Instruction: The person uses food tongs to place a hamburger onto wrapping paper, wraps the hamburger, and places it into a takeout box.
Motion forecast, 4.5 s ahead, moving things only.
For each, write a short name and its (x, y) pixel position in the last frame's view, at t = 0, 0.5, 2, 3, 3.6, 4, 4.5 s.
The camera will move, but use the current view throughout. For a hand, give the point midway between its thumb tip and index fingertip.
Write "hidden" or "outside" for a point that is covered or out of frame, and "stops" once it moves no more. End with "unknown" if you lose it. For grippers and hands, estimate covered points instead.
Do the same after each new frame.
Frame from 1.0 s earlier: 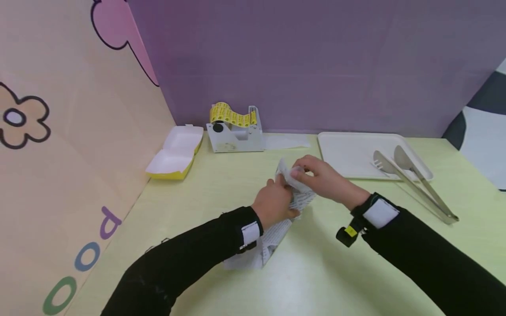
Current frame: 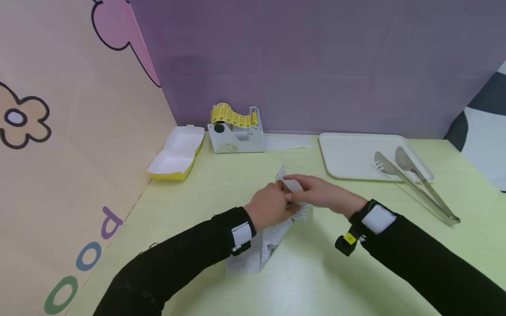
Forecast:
hamburger in newsprint wrapping paper: (288, 211) (281, 216) (285, 221) stops
left hand: (293, 208) (281, 204) (280, 195) (279, 193) (281, 190) (281, 191) (276, 189)
right hand: (285, 186) (285, 192) (288, 215) (292, 215) unknown

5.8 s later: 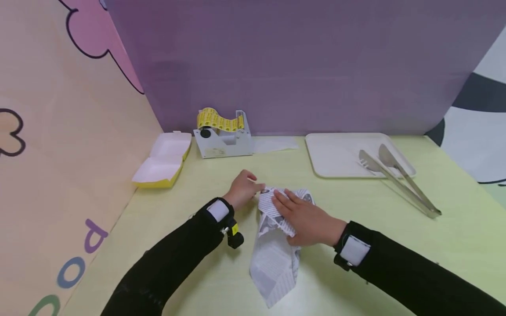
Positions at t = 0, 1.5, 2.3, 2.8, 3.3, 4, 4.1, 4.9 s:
hamburger in newsprint wrapping paper: (280, 221) (288, 224) stops
left hand: (265, 184) (281, 211) stops
right hand: (282, 218) (301, 192) (304, 188) (308, 194) (304, 192) (310, 192) (311, 190) (307, 282)

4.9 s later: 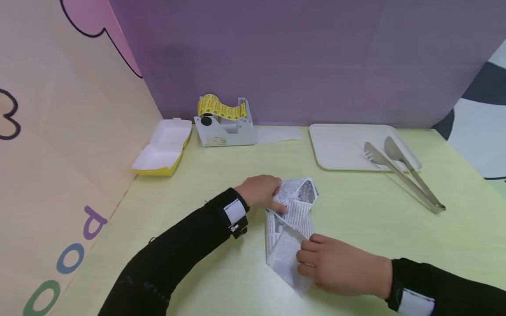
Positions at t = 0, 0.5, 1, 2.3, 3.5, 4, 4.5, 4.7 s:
hamburger in newsprint wrapping paper: (291, 217) (291, 217) (291, 217) (293, 217) (301, 225) (300, 224) (299, 220) (298, 220)
left hand: (282, 205) (281, 204) (281, 203) (284, 215) (290, 228) (287, 234) (285, 228) (282, 227)
right hand: (308, 276) (306, 270) (305, 263) (310, 225) (305, 207) (302, 205) (305, 203) (301, 204)

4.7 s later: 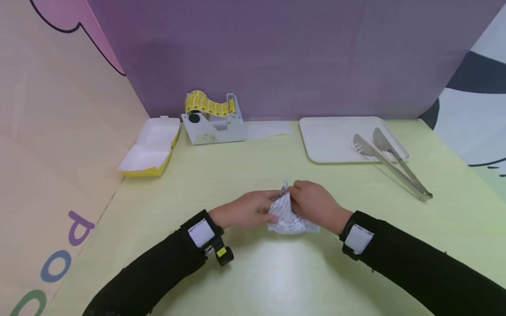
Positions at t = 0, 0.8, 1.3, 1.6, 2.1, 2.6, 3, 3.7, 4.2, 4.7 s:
left hand: (274, 223) (283, 214) (282, 218) (276, 212) (274, 221) (274, 226) (276, 224) (283, 207) (292, 210) (290, 212)
right hand: (292, 199) (292, 200) (292, 200) (293, 200) (294, 199) (293, 201) (294, 200) (293, 200) (305, 195) (309, 212)

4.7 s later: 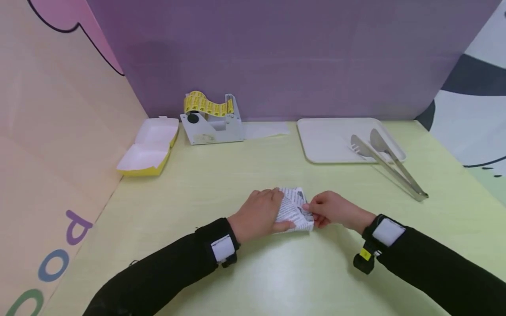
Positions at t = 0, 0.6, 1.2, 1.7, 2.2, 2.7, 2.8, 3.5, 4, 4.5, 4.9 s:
hamburger in newsprint wrapping paper: (291, 211) (283, 215) (267, 207) stops
white label backing strip: (266, 131) (266, 131) (266, 131) (266, 131) (266, 131) (265, 134) (265, 136) (260, 129) (257, 129) (251, 128) (235, 125)
left hand: (288, 211) (285, 211) (267, 202) (267, 201) (265, 204) stops
right hand: (307, 212) (282, 203) (268, 199) (266, 172) (272, 150) (269, 152) (271, 156) (284, 165) (283, 162) (282, 156) (274, 147)

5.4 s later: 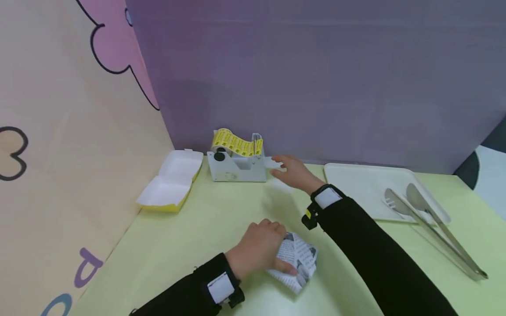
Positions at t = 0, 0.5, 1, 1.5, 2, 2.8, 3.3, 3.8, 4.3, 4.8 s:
hamburger in newsprint wrapping paper: (295, 259) (294, 261) (294, 261) (293, 258) (299, 267) stops
yellow sticker label: (259, 147) (260, 146) (250, 139) (280, 172) (310, 228) (300, 243) (301, 246) (300, 245) (302, 243) (303, 239)
left hand: (291, 253) (292, 253) (291, 253) (293, 252) (297, 262) (298, 265) (297, 267) (298, 267) stops
right hand: (272, 164) (257, 159) (255, 155) (293, 171) (324, 232) (307, 239) (307, 241) (307, 243) (308, 238) (310, 232)

